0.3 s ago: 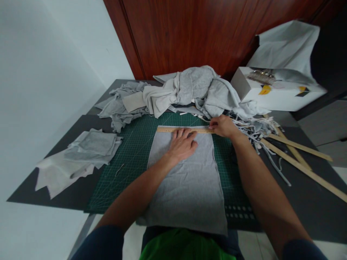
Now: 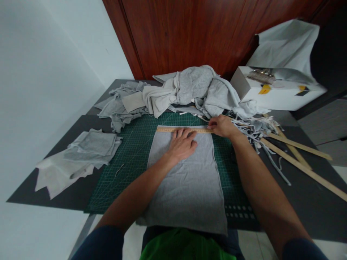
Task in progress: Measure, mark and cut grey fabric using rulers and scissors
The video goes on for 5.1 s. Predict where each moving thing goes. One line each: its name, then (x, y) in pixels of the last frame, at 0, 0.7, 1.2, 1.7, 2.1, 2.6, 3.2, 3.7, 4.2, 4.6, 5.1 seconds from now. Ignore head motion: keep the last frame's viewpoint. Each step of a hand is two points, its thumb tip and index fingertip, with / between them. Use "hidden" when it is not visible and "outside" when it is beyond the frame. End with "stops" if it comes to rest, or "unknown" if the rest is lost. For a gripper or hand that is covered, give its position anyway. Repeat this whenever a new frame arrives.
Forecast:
grey rectangular fabric piece: (184, 177) (184, 177) (184, 177) (184, 177) (184, 177) (184, 177) (184, 177) (184, 177) (184, 177) (180, 175) (177, 179)
short wooden ruler: (188, 130) (190, 130) (190, 131) (189, 131) (190, 130) (189, 131) (191, 127) (199, 116) (207, 109) stops
left hand: (194, 141)/(196, 132) (193, 141)/(196, 132) (194, 142)/(197, 133) (194, 142)/(197, 134) (194, 141)/(197, 133) (193, 141)/(197, 134) (193, 142)/(194, 142) (194, 143)/(194, 143) (197, 144)/(191, 138) (199, 152)/(190, 136) (200, 161)/(205, 152)
right hand: (209, 127)/(209, 127) (217, 124)/(216, 124) (213, 131)/(210, 130) (213, 133)/(210, 133) (219, 136)/(217, 136) (216, 134)/(212, 130) (219, 131)/(215, 130) (222, 128)/(220, 126) (231, 125)/(228, 123) (233, 125)/(231, 123) (233, 127)/(231, 127)

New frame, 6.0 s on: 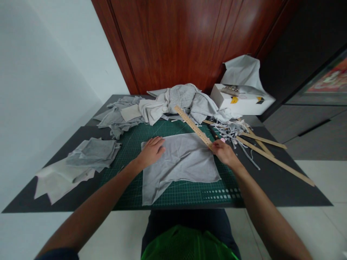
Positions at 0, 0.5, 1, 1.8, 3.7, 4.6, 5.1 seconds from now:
grey rectangular fabric piece: (178, 160) (176, 161) (173, 166) stops
short wooden ruler: (195, 128) (194, 130) (190, 140) (175, 141) (178, 129) stops
long wooden ruler: (246, 134) (246, 134) (246, 134) (246, 134) (246, 134) (251, 134) (232, 128)
left hand: (163, 148)/(166, 142) (158, 148)/(161, 142) (159, 156)/(162, 147) (165, 165)/(169, 157) (189, 140)/(191, 143) (191, 137)/(194, 139) (196, 129)/(201, 126)
right hand: (213, 146)/(211, 148) (212, 146)/(210, 147) (205, 158)/(207, 160) (199, 146)/(194, 142) unknown

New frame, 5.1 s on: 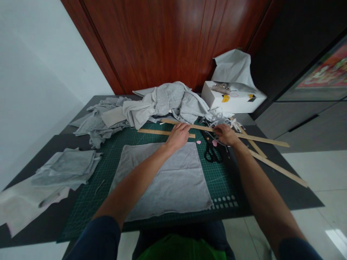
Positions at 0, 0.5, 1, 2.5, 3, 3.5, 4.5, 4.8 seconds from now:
long wooden ruler: (223, 131) (207, 131) (187, 131) (171, 130) (173, 131) (180, 140) (174, 156) (174, 157)
black scissors: (210, 149) (210, 149) (210, 149) (210, 133) (214, 133) (220, 139) stops
left hand: (187, 132)/(191, 129) (183, 132)/(185, 128) (160, 135)/(162, 132) (135, 144)/(137, 140) (137, 145)/(139, 140) (144, 149)/(148, 144) (143, 159)/(147, 155) (143, 160)/(148, 156)

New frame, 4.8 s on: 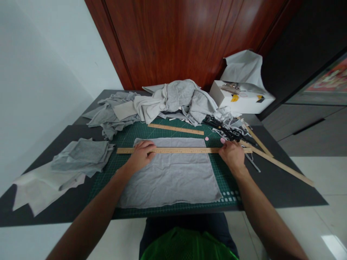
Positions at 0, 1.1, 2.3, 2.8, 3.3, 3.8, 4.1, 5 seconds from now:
long wooden ruler: (184, 150) (186, 151) (192, 151) (194, 148) (194, 151) (195, 152) (195, 151) (202, 151)
long wooden ruler: (274, 160) (274, 160) (274, 160) (274, 160) (274, 160) (262, 143) (256, 134) (255, 133)
pink tailor's chalk: (223, 141) (213, 131) stops
left hand: (153, 153)/(157, 150) (154, 152)/(158, 150) (162, 160)/(167, 150) (162, 160)/(168, 153) (163, 160)/(168, 154) (163, 160)/(169, 154) (163, 160)/(169, 154) (165, 163)/(170, 156)
right hand: (224, 146)/(222, 143) (208, 144)/(204, 139) (212, 152)/(206, 149) (209, 151)/(204, 147) (233, 143)/(235, 142) unknown

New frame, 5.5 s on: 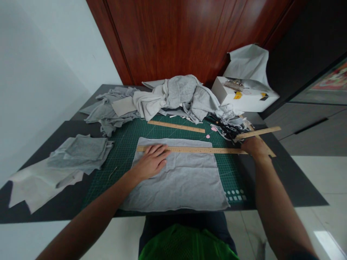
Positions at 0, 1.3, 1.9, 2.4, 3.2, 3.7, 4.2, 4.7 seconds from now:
yellowish wooden ruler: (261, 141) hidden (262, 132) stops
left hand: (165, 161)/(170, 154) (165, 161)/(170, 154) (166, 165)/(170, 153) (171, 160)/(172, 153) (171, 163)/(173, 155) (172, 163)/(173, 152) (172, 166)/(174, 156) (167, 159)/(168, 150)

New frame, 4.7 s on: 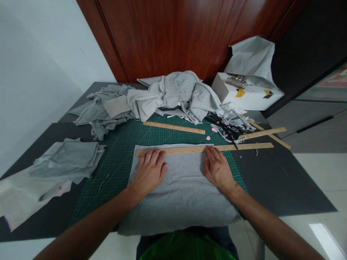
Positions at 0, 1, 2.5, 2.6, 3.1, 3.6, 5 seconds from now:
long wooden ruler: (205, 149) (209, 149) (204, 147) (204, 147) (207, 147) (213, 148) (203, 147)

